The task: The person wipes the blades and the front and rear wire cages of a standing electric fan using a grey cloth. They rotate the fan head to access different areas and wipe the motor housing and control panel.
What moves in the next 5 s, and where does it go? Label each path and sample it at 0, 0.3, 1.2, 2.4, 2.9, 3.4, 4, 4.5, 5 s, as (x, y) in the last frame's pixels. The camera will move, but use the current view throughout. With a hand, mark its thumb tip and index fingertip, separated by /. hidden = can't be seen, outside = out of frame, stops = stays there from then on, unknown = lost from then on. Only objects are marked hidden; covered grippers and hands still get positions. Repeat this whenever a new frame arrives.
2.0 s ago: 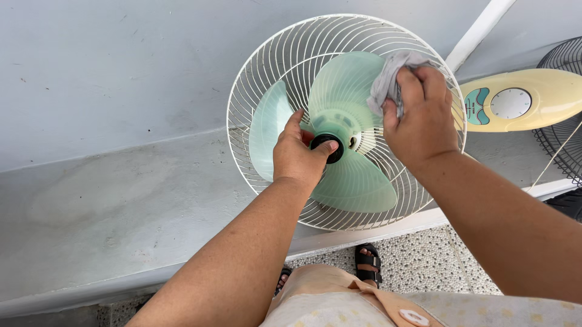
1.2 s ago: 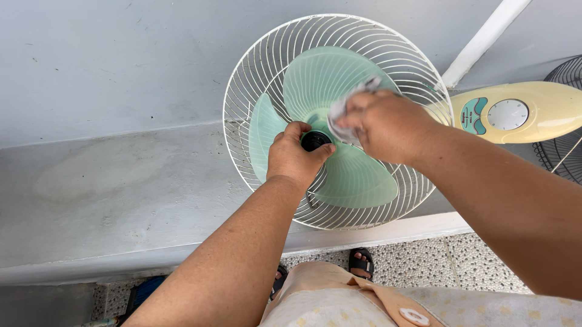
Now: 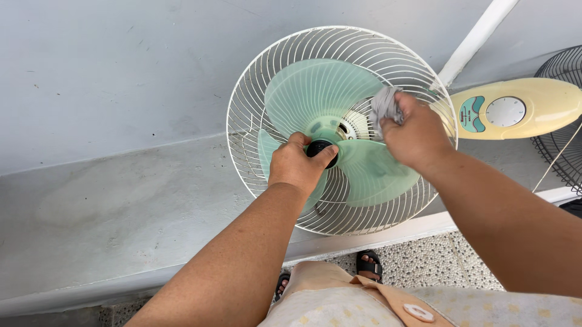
grey cloth: (387, 107) (369, 94) (361, 157) (408, 186) (407, 195) (383, 102) (334, 92) (358, 98) (390, 126)
green three-blade fan rotor: (322, 153) (323, 152) (327, 152) (325, 148) (322, 151) (318, 159) (310, 168) (305, 165) (316, 170)
left hand: (336, 150)/(311, 146) (340, 155)/(313, 144) (346, 166)/(321, 148) (339, 154)/(316, 139) (333, 149)/(308, 139) (319, 153)/(299, 167) (311, 117)/(307, 109) (268, 119)/(267, 119) (264, 145)/(264, 144)
right hand: (386, 123)/(394, 94) (383, 115)/(371, 86) (357, 136)/(345, 136) (382, 142)/(371, 151) (408, 141)/(389, 154) (363, 98)/(363, 81) (332, 102)/(323, 87) (357, 105)/(355, 93) (380, 121)/(396, 102)

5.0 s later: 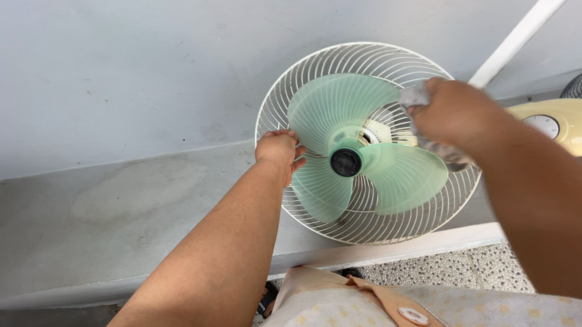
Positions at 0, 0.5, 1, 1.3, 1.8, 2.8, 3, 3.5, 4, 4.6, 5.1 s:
grey cloth: (423, 118) (262, 117) (150, 224) (87, 284) (45, 304) outside outside outside outside outside outside
green three-blade fan rotor: (346, 162) (357, 171) stops
left hand: (294, 137)/(294, 136) (267, 131)/(262, 117) outside/(100, 272) (28, 293)/(40, 289) outside outside outside outside outside outside outside
right hand: (413, 112)/(428, 95) (256, 59)/(242, 80) (83, 174)/(63, 168) (118, 264)/(106, 282) (86, 280)/(47, 279) (206, 312)/(204, 322) (117, 314)/(107, 323) outside outside outside (212, 302)/(213, 313)

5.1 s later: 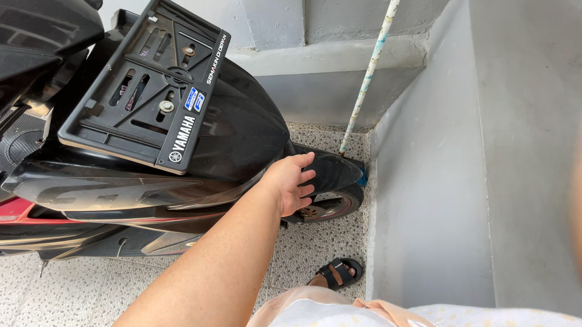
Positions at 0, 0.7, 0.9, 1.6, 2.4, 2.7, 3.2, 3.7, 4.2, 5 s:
grey cloth: (407, 154) (430, 177) (572, 151) outside outside outside outside hidden outside hidden
left hand: (311, 154)/(300, 163) (408, 213)/(414, 161) (512, 151)/(516, 131) outside outside outside outside outside outside outside
right hand: (384, 223)/(369, 220) (476, 174)/(455, 160) outside outside outside unknown

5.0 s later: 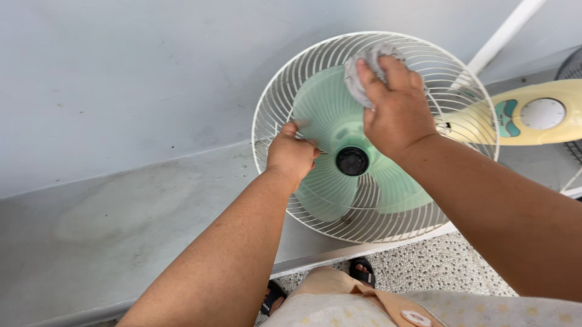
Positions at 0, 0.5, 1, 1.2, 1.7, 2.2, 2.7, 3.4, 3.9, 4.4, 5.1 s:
grey cloth: (367, 73) (359, 84) (357, 118) (400, 89) (364, 103) (422, 165) (405, 166) (398, 108) (445, 136) (370, 84) (389, 95)
green three-blade fan rotor: (352, 161) (372, 162) (372, 164) (369, 164) (355, 157) (345, 144) (345, 147) (347, 152) (344, 155) (341, 157) (348, 160)
left hand: (310, 149)/(308, 124) (326, 141)/(314, 105) (325, 135)/(314, 106) (327, 125)/(320, 101) (371, 135)/(363, 125) (365, 151)/(359, 131) (368, 150)/(363, 130) (356, 135)/(356, 130) (345, 134)/(348, 123) (351, 96)/(349, 88) (295, 123)/(296, 120)
right hand: (370, 111)/(356, 66) (344, 116)/(330, 90) (352, 158)/(334, 144) (386, 126)/(372, 97) (374, 108)/(364, 95) (372, 126)/(374, 161) (381, 119)/(375, 158) (411, 83)/(393, 105) (408, 89)/(405, 117) (362, 96)/(352, 68) (387, 95)/(390, 76)

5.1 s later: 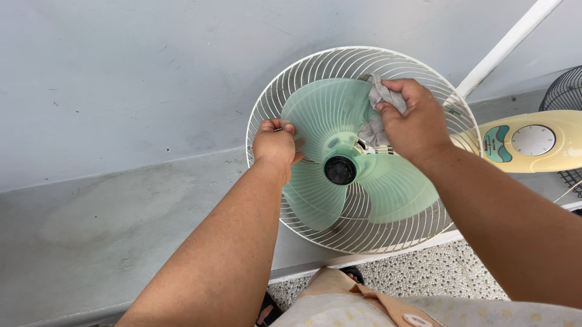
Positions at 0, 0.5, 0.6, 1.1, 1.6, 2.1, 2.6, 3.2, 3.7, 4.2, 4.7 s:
grey cloth: (382, 107) (361, 86) (363, 98) (351, 90) (378, 115) (395, 133) (372, 157) (379, 162) (404, 147) (397, 104) (379, 117)
green three-blade fan rotor: (340, 169) (350, 175) (354, 176) (357, 172) (348, 167) (337, 158) (338, 155) (336, 158) (322, 156) (332, 164) (332, 166)
left hand: (289, 131)/(290, 128) (288, 160)/(281, 124) (293, 155)/(283, 125) (288, 162)/(281, 146) (355, 145)/(355, 130) (347, 142)/(352, 144) (344, 157)/(338, 115) (359, 176)/(337, 123) (339, 147)/(311, 122) (327, 137)/(298, 131) (309, 153)/(298, 151)
right hand: (380, 107)/(384, 88) (347, 115)/(339, 87) (337, 135)/(327, 112) (367, 122)/(347, 106) (372, 120)/(366, 106) (390, 147)/(390, 137) (353, 135)/(345, 149) (372, 143)/(358, 149) (385, 122)/(372, 138) (383, 104)/(383, 96) (375, 103)/(379, 92)

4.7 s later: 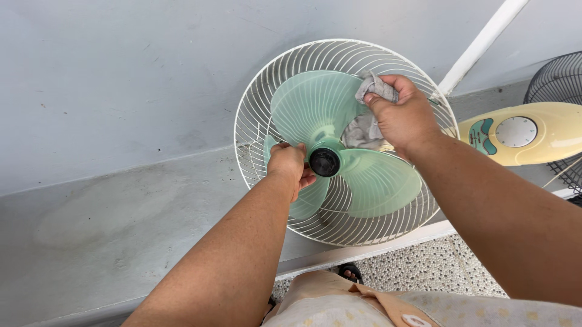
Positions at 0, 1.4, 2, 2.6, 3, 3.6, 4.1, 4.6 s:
grey cloth: (371, 111) (347, 77) (379, 114) (372, 166) (390, 142) (372, 79) (337, 96) (321, 97)
green three-blade fan rotor: (325, 162) (340, 164) (327, 157) (324, 158) (320, 157) (327, 160) (324, 162) (332, 160)
left hand: (302, 148)/(291, 147) (320, 145)/(287, 101) (324, 159)/(314, 127) (332, 175)/(320, 142) (335, 169)/(309, 146) (336, 154)/(321, 169) (291, 135)/(280, 101) (290, 138)/(285, 113)
right hand: (367, 97)/(371, 86) (356, 95)/(339, 67) (380, 115)/(368, 89) (354, 154)/(356, 158) (387, 136)/(383, 131) (361, 112)/(357, 75) (329, 140)/(310, 114) (315, 149)/(293, 127)

